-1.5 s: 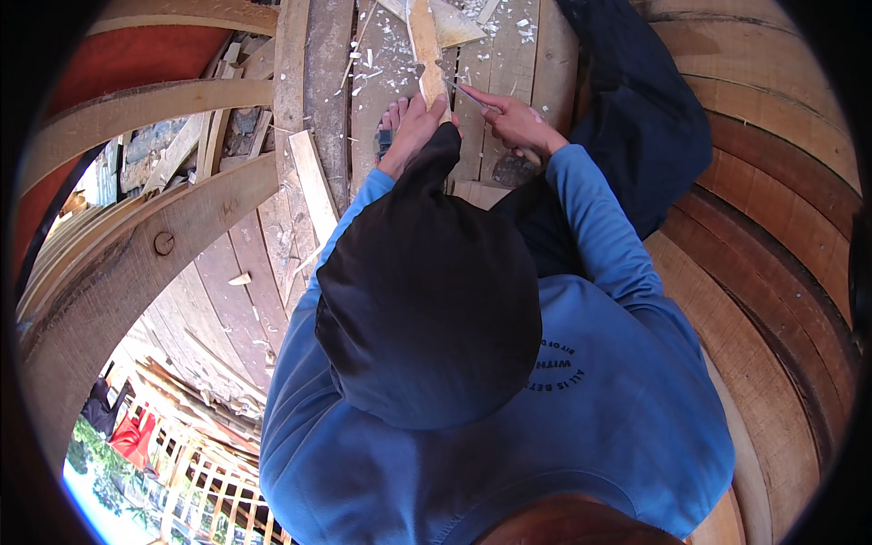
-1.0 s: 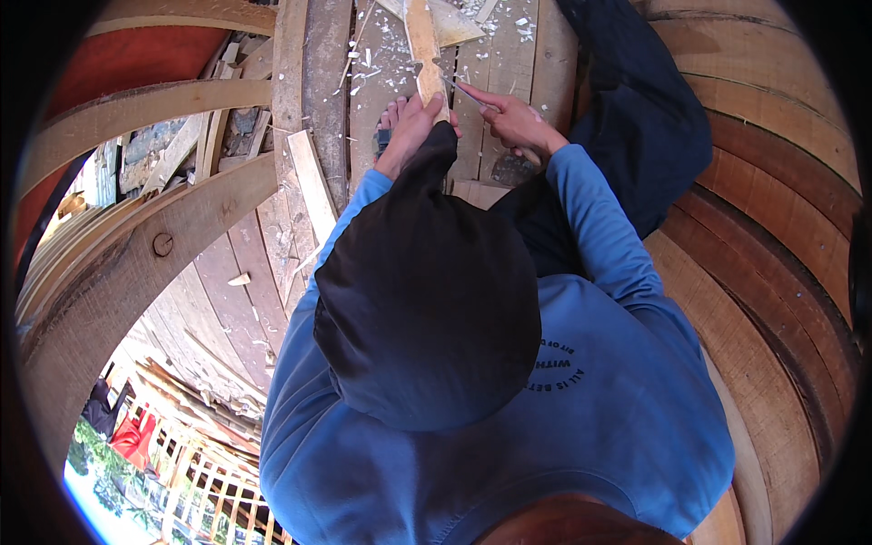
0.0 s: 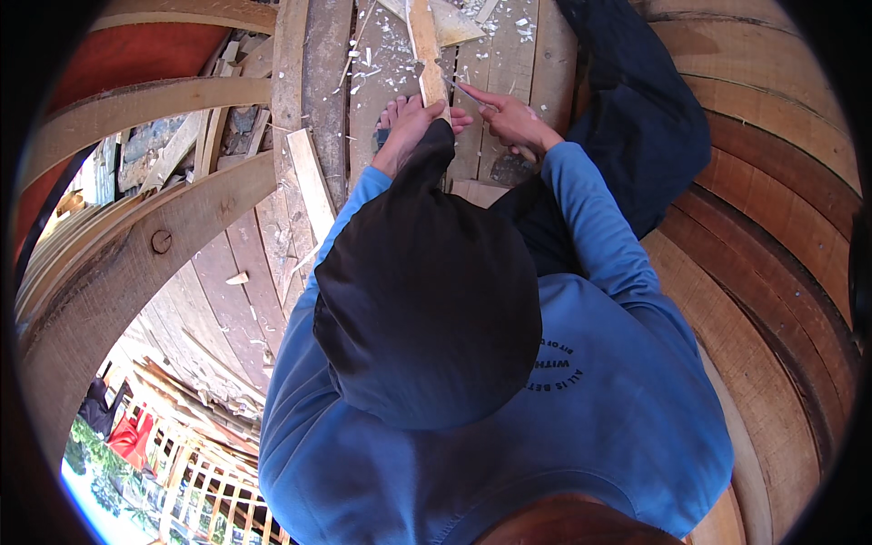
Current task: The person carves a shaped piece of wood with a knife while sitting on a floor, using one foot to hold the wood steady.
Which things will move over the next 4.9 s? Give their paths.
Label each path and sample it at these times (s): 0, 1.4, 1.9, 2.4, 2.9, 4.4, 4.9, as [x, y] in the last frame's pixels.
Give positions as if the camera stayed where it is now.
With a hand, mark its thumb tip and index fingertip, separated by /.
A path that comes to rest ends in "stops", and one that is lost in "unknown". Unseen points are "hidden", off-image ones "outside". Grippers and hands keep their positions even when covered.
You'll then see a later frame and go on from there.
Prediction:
carved pointed wooden piece: [428, 53] outside outside outside outside outside outside
small carving knife: [461, 86] [501, 71] [497, 69] [502, 68] [502, 71] [503, 74] [493, 74]
right hand: [485, 110]/[464, 85] [503, 92]/[490, 58] [502, 92]/[490, 59] [508, 91]/[495, 57] [509, 92]/[496, 58] [494, 96]/[480, 64] [499, 95]/[486, 64]

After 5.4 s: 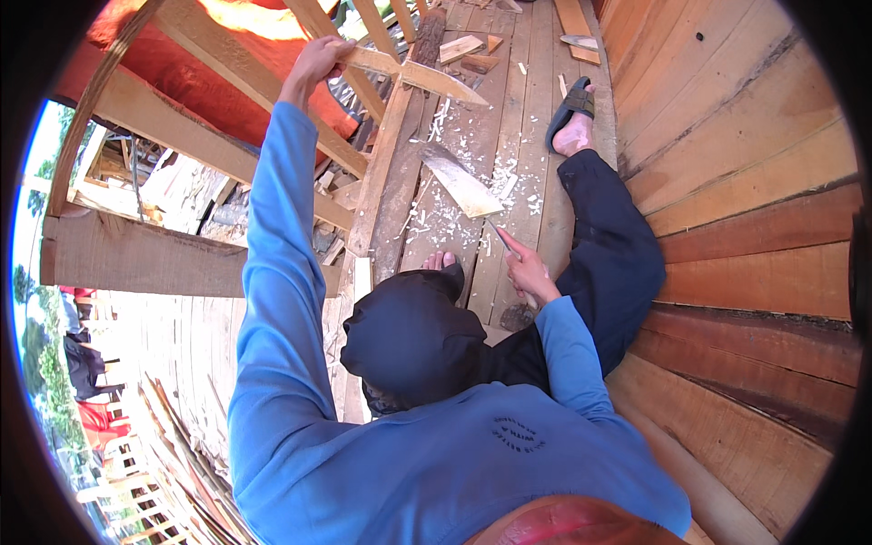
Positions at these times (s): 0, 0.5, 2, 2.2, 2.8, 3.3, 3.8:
carved pointed wooden piece: [413, 74] [447, 185] [455, 217] [463, 226] stops
small carving knife: [503, 238] [502, 230] [471, 243] [473, 248] [476, 240] [476, 242] [474, 231]
left hand: [357, 43]/[354, 54] [429, 231]/[437, 232] [455, 255]/[459, 261] [463, 258]/[463, 269] stops
right hand: [511, 255]/[503, 230] [505, 247]/[498, 221] [495, 266]/[475, 239] [497, 269]/[475, 244] [491, 271]/[484, 248] [496, 267]/[481, 237] [477, 268]/[478, 238]

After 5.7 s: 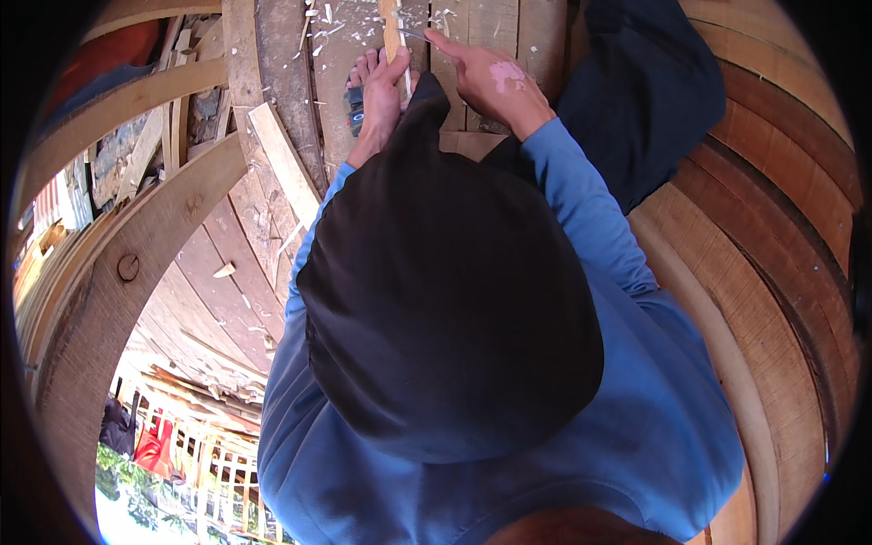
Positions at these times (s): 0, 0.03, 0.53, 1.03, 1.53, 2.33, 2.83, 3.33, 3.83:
small carving knife: [421, 37] [419, 36] [411, 21] [416, 26] [414, 22] [398, 12] [412, 26] [407, 24] [400, 27]
left hand: [408, 52]/[408, 62] [409, 54]/[407, 61] [409, 51]/[403, 51] [417, 50]/[401, 52] [413, 57]/[401, 46] [403, 50]/[396, 54] [391, 48]/[395, 60] [388, 46]/[394, 56] [398, 48]/[397, 53]
right hand: [459, 58]/[427, 30] [460, 57]/[427, 28] [431, 65]/[424, 29] [437, 57]/[420, 29] [443, 55]/[424, 20] [425, 47]/[406, 11] [453, 47]/[419, 20] [440, 68]/[415, 27] [431, 54]/[422, 27]

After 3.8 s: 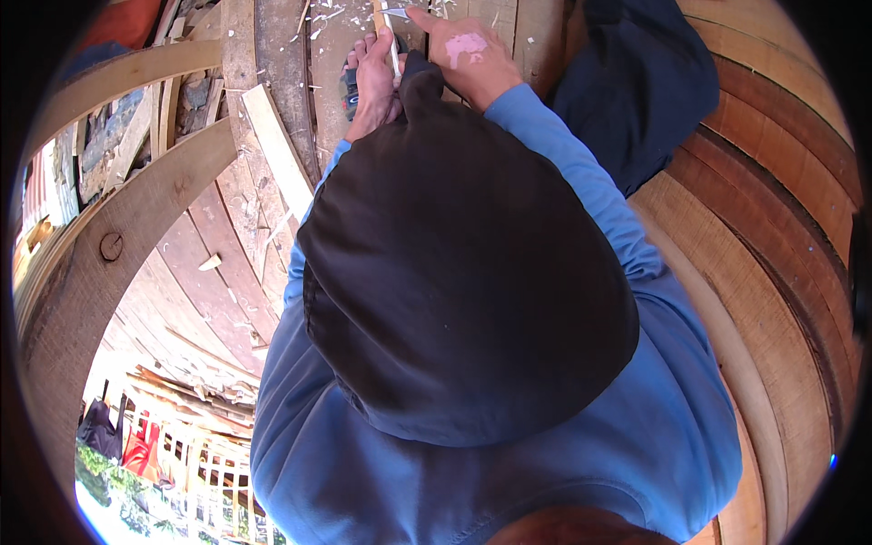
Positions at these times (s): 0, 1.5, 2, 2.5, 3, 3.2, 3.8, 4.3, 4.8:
right hand: [432, 39]/[424, 13] [422, 53]/[416, 16] [433, 35]/[419, 13] [408, 48]/[412, 9] [436, 37]/[407, 11] [432, 27]/[417, 10] [435, 31]/[408, 3] [435, 35]/[408, 9] [444, 27]/[404, 4]

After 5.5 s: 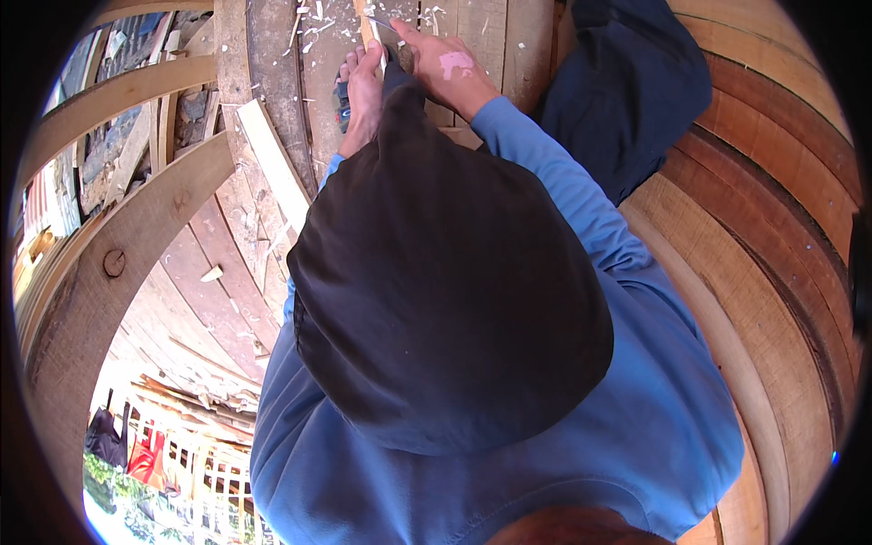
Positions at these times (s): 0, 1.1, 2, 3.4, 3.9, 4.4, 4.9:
left hand: [385, 54]/[374, 53] [380, 47]/[384, 56] [381, 49]/[387, 57] [382, 47]/[386, 55] [388, 54]/[373, 49] [380, 45]/[387, 57] [363, 45]/[378, 54]
right hand: [411, 55]/[394, 24] [419, 44]/[390, 19] [426, 49]/[395, 21] [427, 34]/[408, 21] [425, 31]/[407, 20] [415, 30]/[401, 16] [420, 37]/[399, 23]

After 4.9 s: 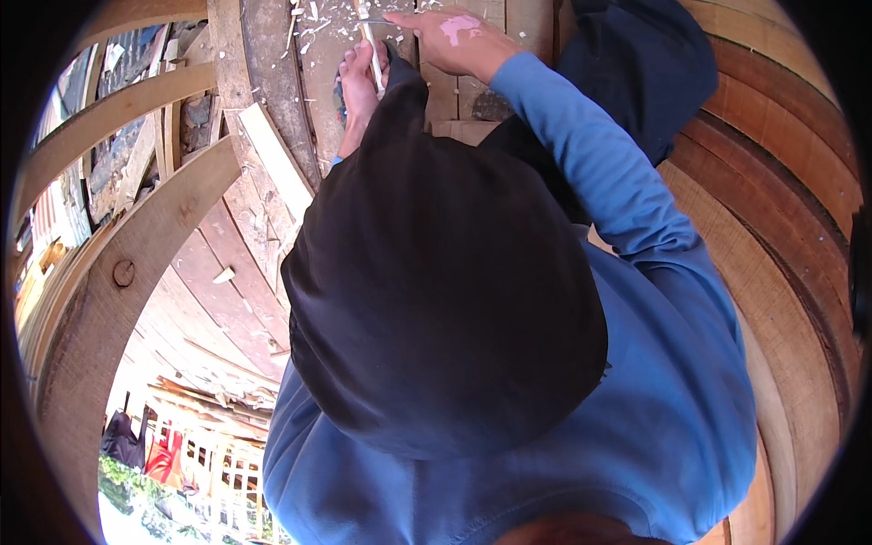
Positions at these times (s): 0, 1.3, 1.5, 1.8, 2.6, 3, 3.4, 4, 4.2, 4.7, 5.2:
left hand: [361, 42]/[377, 50] [353, 40]/[376, 57] [352, 42]/[378, 62] [353, 42]/[374, 59] [357, 44]/[374, 55] [364, 44]/[377, 60] [363, 46]/[378, 59] [369, 43]/[379, 51] [371, 44]/[376, 46] [379, 46]/[384, 49] [371, 47]/[377, 46]
right hand: [418, 31]/[396, 18] [385, 43]/[382, 23] [390, 42]/[389, 10] [394, 35]/[394, 20] [403, 30]/[397, 26] [403, 31]/[402, 24] [399, 42]/[388, 16] [408, 42]/[401, 19] [403, 39]/[394, 13] [414, 39]/[396, 14] [425, 43]/[398, 20]

